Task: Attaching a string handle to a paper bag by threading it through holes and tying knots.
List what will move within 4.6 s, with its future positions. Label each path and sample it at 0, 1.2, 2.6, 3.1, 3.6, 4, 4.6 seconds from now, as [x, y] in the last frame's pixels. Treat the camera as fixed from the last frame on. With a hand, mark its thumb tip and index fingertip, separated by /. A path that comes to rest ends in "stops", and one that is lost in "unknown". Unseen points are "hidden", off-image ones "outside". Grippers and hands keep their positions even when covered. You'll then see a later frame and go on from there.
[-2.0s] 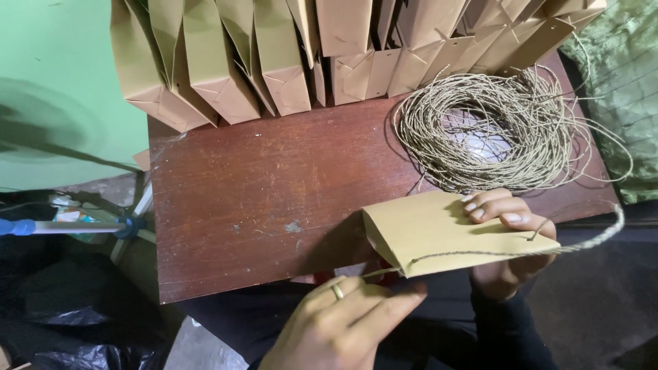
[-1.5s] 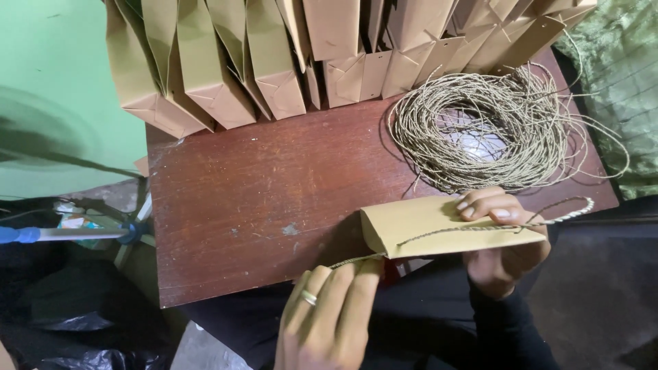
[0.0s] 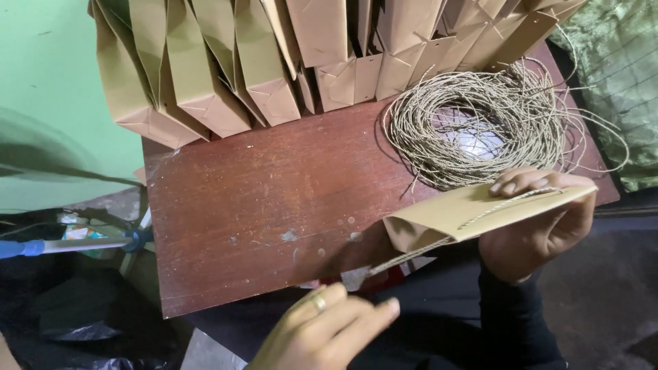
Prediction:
brown paper bag with window: [473, 214] [405, 241] [394, 240] [371, 237] [380, 232] [376, 230] [360, 222]
twine handle string: [437, 245] [343, 262] [337, 264] [315, 272] [323, 272] [318, 270] [312, 280]
left hand: [364, 325]/[391, 302] [334, 274]/[336, 275] [322, 277]/[332, 271] [309, 295]/[317, 281] [328, 289]/[336, 281] [322, 283]/[332, 275] [324, 289]/[330, 285]
right hand: [557, 193]/[545, 189] [504, 262]/[469, 235] [466, 279]/[464, 242] [402, 279]/[413, 258] [397, 274]/[394, 265] [395, 269]/[389, 266] [397, 271]/[383, 268]

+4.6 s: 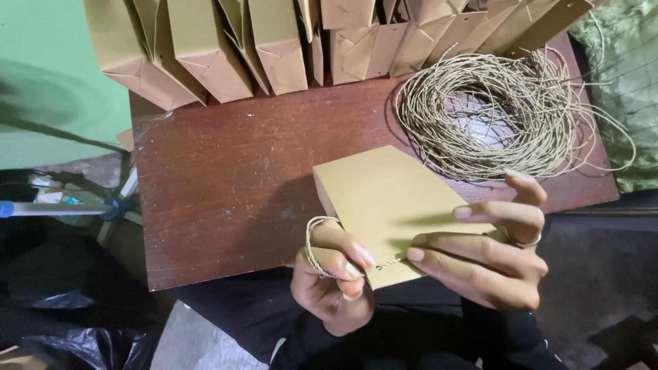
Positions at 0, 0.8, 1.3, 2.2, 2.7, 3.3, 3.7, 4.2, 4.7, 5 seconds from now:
brown paper bag with window: [391, 208] [367, 199] [364, 201] [370, 212] [376, 212] [369, 213] [374, 207] [373, 216] [365, 213] [363, 211]
twine handle string: [334, 267] [312, 284] [312, 247] [401, 256] [445, 258] [419, 285] [422, 265] [410, 289] [401, 268] [394, 269]
left hand: [353, 278]/[354, 273] [363, 285]/[371, 285] [372, 279]/[338, 267] [396, 295]/[391, 287] [401, 303]/[398, 297] [408, 309]/[409, 306] [424, 313]/[433, 316] [405, 303]/[408, 310] [374, 306]/[368, 297] [362, 304]/[355, 294]
right hand: [428, 263]/[410, 258] [392, 259]/[385, 257] [387, 264]/[386, 263] [403, 275]/[400, 268] [451, 308]/[472, 293] [414, 292]/[420, 282] [416, 313]/[418, 305] [411, 280]/[429, 277] [429, 251]/[442, 261] [438, 245]/[440, 259]

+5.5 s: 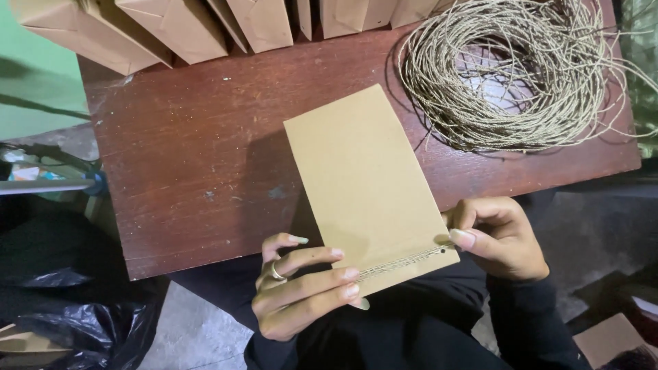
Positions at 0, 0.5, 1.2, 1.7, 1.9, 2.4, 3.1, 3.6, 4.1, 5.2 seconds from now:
brown paper bag with window: [368, 190] [368, 170] [366, 162] [357, 171] [355, 167] [371, 165] [367, 171] [335, 171] [334, 179] [333, 183]
twine handle string: [399, 263] [390, 247] [376, 244] [362, 250] [361, 249] [355, 240] [364, 250] [377, 251] [378, 250] [380, 256]
left hand: [365, 290]/[353, 286] [364, 275]/[337, 266] [368, 272]/[352, 232] [328, 283]/[337, 260] [358, 255]/[374, 271] [343, 238]/[329, 281] [337, 257]/[334, 223] [338, 251]/[352, 250] [358, 274]/[355, 254] [347, 269]/[352, 260]
right hand: [450, 233]/[469, 247] [440, 227]/[463, 242] [414, 242]/[431, 257] [404, 238]/[423, 254] [401, 240]/[418, 255] [400, 241]/[415, 255] [408, 246]/[432, 259] [421, 236]/[436, 249] [423, 224]/[435, 237] [406, 254]/[411, 254]

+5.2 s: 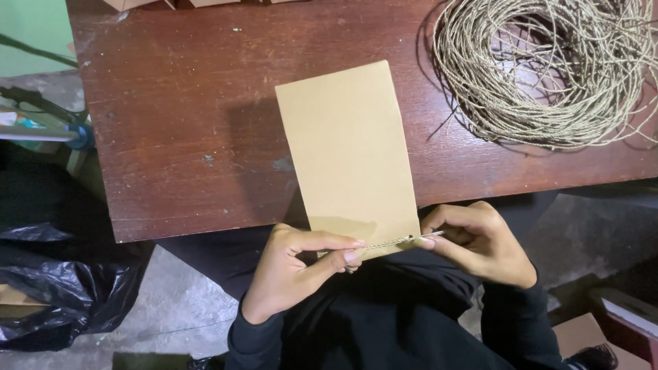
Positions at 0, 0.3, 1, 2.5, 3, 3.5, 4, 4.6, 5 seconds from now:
brown paper bag with window: [350, 159] [347, 159] [341, 152] [334, 153] [337, 150] [343, 150] [409, 143] [427, 143] [379, 153]
twine handle string: [393, 243] [391, 237] [390, 230] [382, 231] [387, 233] [392, 242] [427, 283] [399, 260] [372, 254]
left hand: [358, 253]/[363, 244] [360, 254]/[364, 239] [355, 251]/[359, 229] [352, 252]/[355, 234] [352, 250]/[355, 233] [358, 249]/[360, 238] [393, 239]/[383, 234] [373, 230]/[392, 243] [367, 229]/[371, 248]
right hand: [419, 243]/[423, 244] [420, 225]/[424, 233] [422, 214]/[427, 228] [421, 211]/[429, 223] [424, 214]/[431, 226] [432, 223]/[441, 234] [445, 272]/[456, 282] [398, 258]/[405, 263] [372, 247]/[372, 259]

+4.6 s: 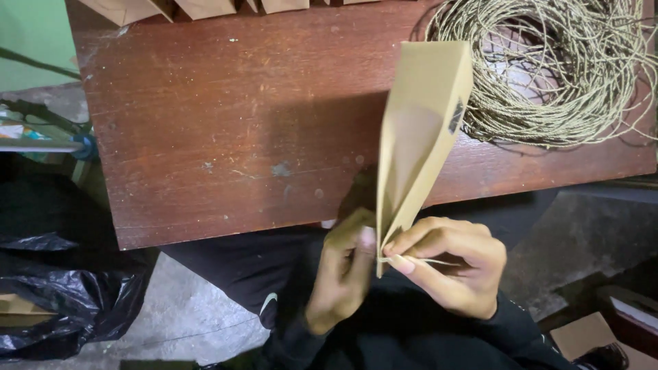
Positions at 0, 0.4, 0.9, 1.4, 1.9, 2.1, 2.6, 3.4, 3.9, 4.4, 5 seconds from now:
brown paper bag with window: [422, 144] [375, 154] [362, 149] [359, 144] [365, 138] [367, 129] [362, 110] [362, 109] [360, 113] stops
twine handle string: [396, 259] [369, 253] [371, 243] [379, 228] [379, 220] [378, 205] [373, 191] [380, 192] [386, 192] stops
left hand: [369, 230]/[389, 243] [364, 229]/[369, 249] [354, 225]/[344, 257] [355, 223]/[360, 246] [359, 219]/[349, 226] [356, 208]/[331, 221] [355, 193]/[351, 199] [357, 189]/[364, 192] [363, 197]/[369, 198] stops
right hand: [394, 257]/[402, 262] [369, 247]/[369, 258] [382, 236]/[387, 233] [397, 224]/[402, 214] [398, 213]/[405, 207] [395, 198]/[407, 199] [390, 178]/[402, 184] [393, 184]/[406, 187] [399, 188]/[408, 191] stops

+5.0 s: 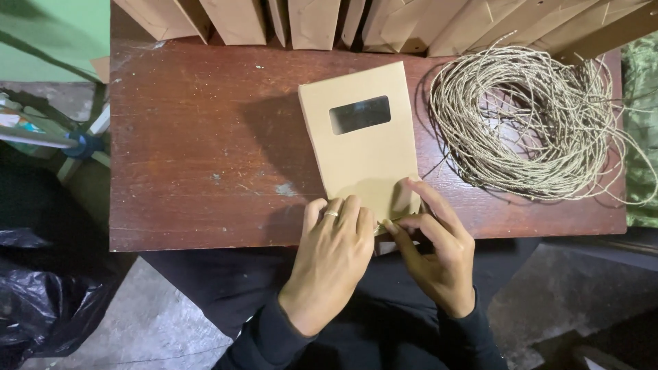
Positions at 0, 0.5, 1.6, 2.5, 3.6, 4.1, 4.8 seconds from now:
left hand: [356, 227]/[364, 230] [355, 223]/[366, 231] [366, 220]/[367, 230] [363, 222]/[370, 231] [380, 241]/[378, 221] [367, 238]/[373, 228] [368, 220]/[372, 222]
right hand: [391, 220]/[402, 226] [395, 221]/[403, 223] [406, 219]/[401, 220] [397, 224]/[401, 219] [398, 216]/[395, 210] [402, 207]/[389, 202] [390, 224]/[389, 211]

